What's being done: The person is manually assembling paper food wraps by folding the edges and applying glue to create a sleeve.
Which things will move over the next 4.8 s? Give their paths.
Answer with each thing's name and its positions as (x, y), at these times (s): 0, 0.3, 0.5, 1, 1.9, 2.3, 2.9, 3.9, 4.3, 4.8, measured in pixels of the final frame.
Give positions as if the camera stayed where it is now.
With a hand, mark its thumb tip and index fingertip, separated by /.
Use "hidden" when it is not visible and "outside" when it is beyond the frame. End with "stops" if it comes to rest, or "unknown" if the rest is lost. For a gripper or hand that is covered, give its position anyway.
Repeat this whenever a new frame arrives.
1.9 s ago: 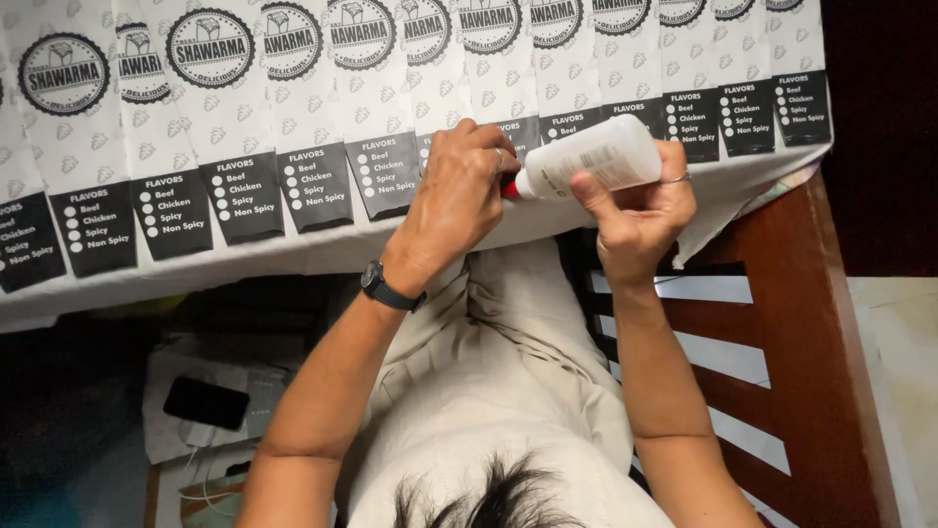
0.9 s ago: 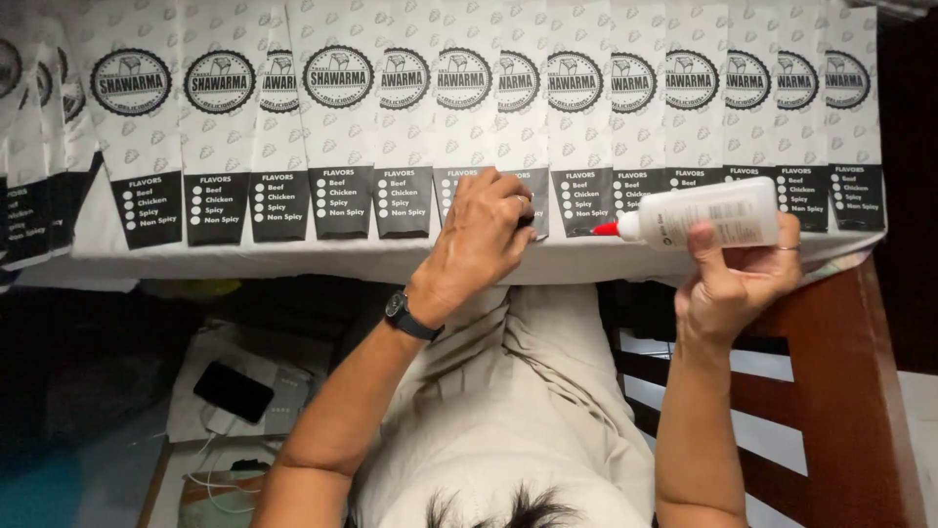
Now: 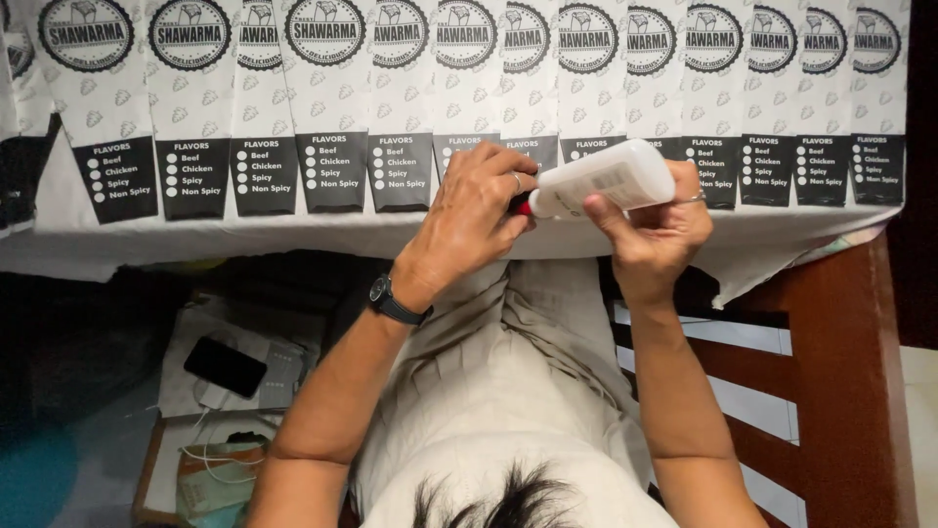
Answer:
white glue bottle with red nozzle: (601, 182) (664, 180) (627, 182) (645, 188) (634, 178) (544, 173) (587, 175) (627, 180) (644, 181) (614, 175)
left hand: (531, 221)/(532, 199) (529, 203)/(534, 194) (527, 195)/(534, 196) (519, 193)/(533, 199) (471, 179)/(471, 172) (460, 228)/(462, 193) (464, 205)/(465, 187) (495, 161)/(482, 183) (505, 156)/(496, 162) (491, 139)/(476, 176)
right hand: (592, 194)/(636, 175) (657, 188)/(705, 178) (614, 193)/(662, 180) (635, 197)/(682, 189) (628, 188)/(673, 190) (530, 188)/(575, 163) (577, 188)/(627, 169) (622, 182)/(676, 166) (636, 184)/(695, 150) (612, 177)/(651, 172)

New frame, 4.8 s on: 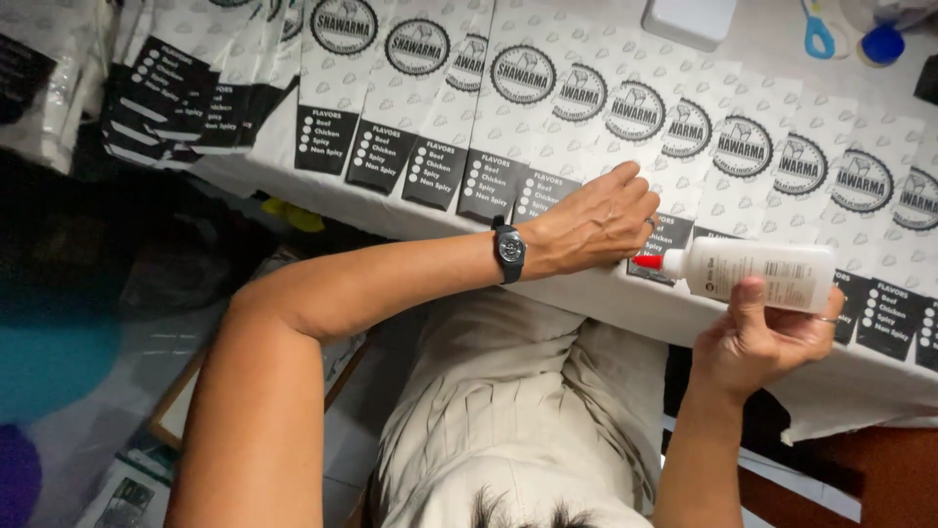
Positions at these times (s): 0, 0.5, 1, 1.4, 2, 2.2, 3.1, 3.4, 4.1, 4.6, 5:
white glue bottle with red nozzle: (752, 273) (759, 263) (728, 245) (664, 233) (589, 220) (639, 234) (652, 242) (592, 213) (582, 209) (531, 198) (582, 206)
left hand: (637, 206)/(610, 232) (637, 207)/(610, 215) (560, 197)/(567, 206) (531, 229)/(528, 218) (522, 251)/(528, 222) (528, 240)/(532, 217) (508, 195)/(530, 188) (477, 214)/(479, 198) (477, 219)/(478, 198) (460, 193)/(480, 197) (439, 176)/(454, 169)
right hand: (752, 274)/(789, 282) (758, 262)/(798, 268) (726, 248)/(766, 261) (663, 242)/(705, 240) (583, 236)/(624, 216) (631, 242)/(676, 230) (647, 251)/(686, 253) (584, 224)/(630, 212) (574, 222)/(616, 203) (525, 213)/(563, 194) (576, 222)/(623, 215)

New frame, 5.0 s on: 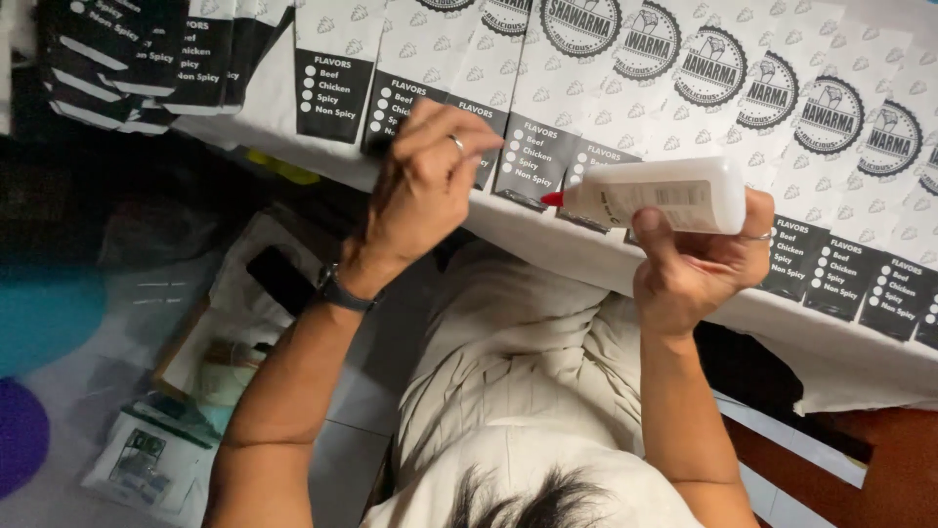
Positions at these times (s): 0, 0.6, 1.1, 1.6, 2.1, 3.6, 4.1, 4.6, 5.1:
white glue bottle with red nozzle: (654, 195) (511, 151) (575, 163) (529, 153) (508, 139) (453, 120) (510, 135) (403, 85) (386, 75)
left hand: (475, 146)/(494, 139) (442, 181)/(450, 151) (447, 166)/(449, 152) (409, 155)/(448, 151) (384, 143)/(379, 130) (356, 141)/(375, 131) (319, 112)/(354, 103) (300, 134)/(307, 107) (315, 137)/(311, 103)
right hand: (647, 216)/(703, 208) (500, 175)/(546, 148) (563, 183)/(615, 166) (517, 179)/(562, 149) (499, 167)/(542, 135) (429, 146)/(468, 118) (491, 156)/(538, 137) (369, 112)/(418, 86) (343, 106)/(385, 62)

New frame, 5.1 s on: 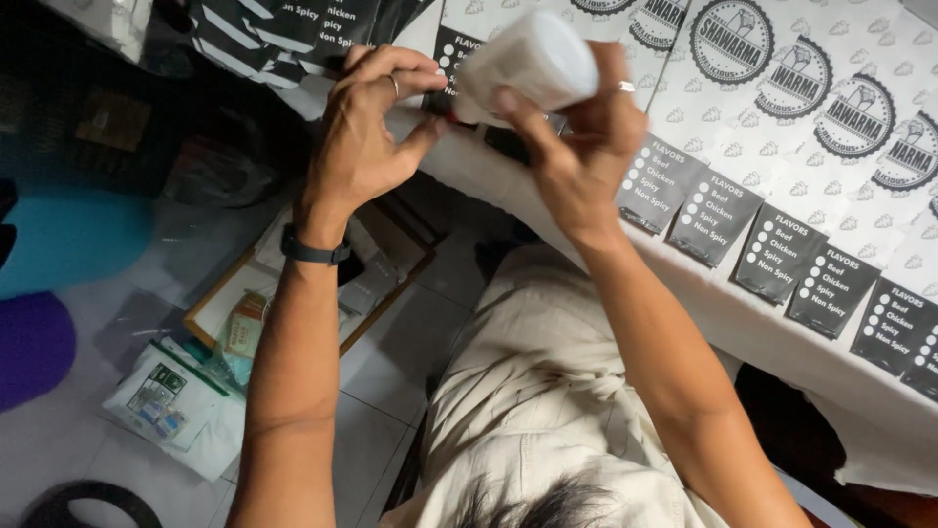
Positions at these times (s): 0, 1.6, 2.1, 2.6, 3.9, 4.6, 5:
white glue bottle with red nozzle: (525, 70) outside hidden hidden outside stops
left hand: (440, 121)/(446, 87) (448, 98)/(458, 88) (530, 206)/(510, 236) (931, 361)/(936, 362) outside outside outside
right hand: (500, 99)/(556, 62) outside unknown

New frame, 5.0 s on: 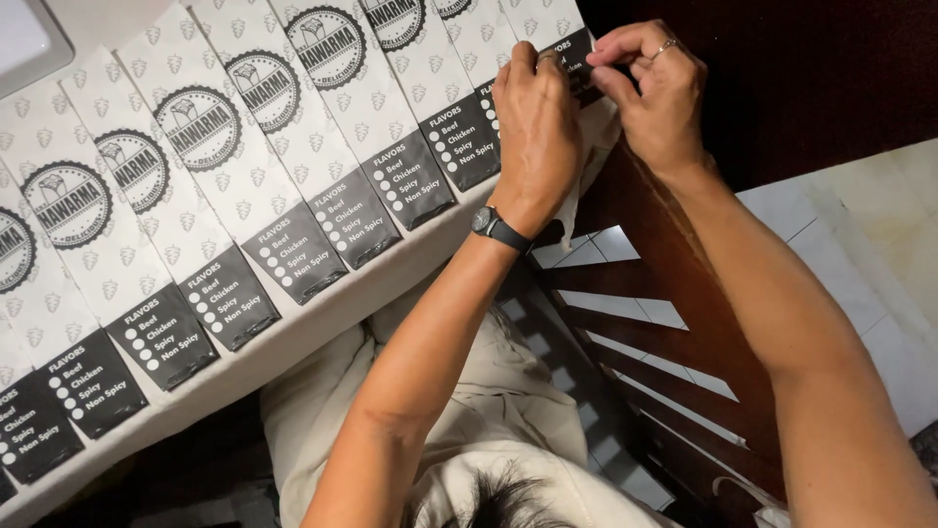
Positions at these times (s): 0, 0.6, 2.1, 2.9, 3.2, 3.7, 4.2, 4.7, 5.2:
left hand: (570, 99)/(561, 94) (518, 149)/(512, 132) (510, 147)/(510, 136) (466, 198)/(457, 168) (475, 191)/(466, 178) (451, 178)/(455, 189) (437, 197)/(450, 168) (405, 235)/(388, 207) (422, 226)/(415, 227)
right hand: (593, 72)/(602, 61) (542, 147)/(540, 124) (540, 110)/(550, 108) (492, 177)/(485, 150) (494, 177)/(494, 163) (493, 158)/(503, 160) (490, 145)/(491, 140) (427, 216)/(423, 192) (449, 211)/(445, 207)

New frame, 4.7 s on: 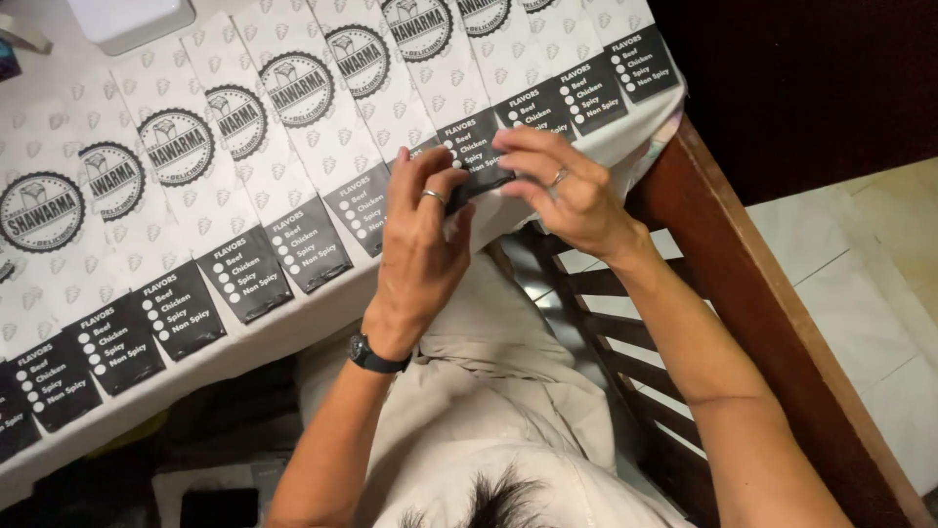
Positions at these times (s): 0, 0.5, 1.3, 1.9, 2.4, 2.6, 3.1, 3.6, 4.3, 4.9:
left hand: (470, 202)/(464, 170) (487, 195)/(480, 195) (469, 179)/(463, 175) (480, 174)/(469, 172) (441, 221)/(427, 202) (433, 226)/(422, 204) (433, 222)/(424, 226) (429, 214)/(416, 220) (432, 206)/(419, 204) (370, 253)/(357, 244)
right hand: (496, 183)/(496, 160) (515, 182)/(512, 178) (515, 165)/(536, 162) (507, 152)/(508, 156) (449, 212)/(445, 186) (439, 222)/(430, 199) (452, 212)/(452, 207) (446, 193)/(463, 201) (443, 187)/(435, 180) (380, 247)/(375, 234)

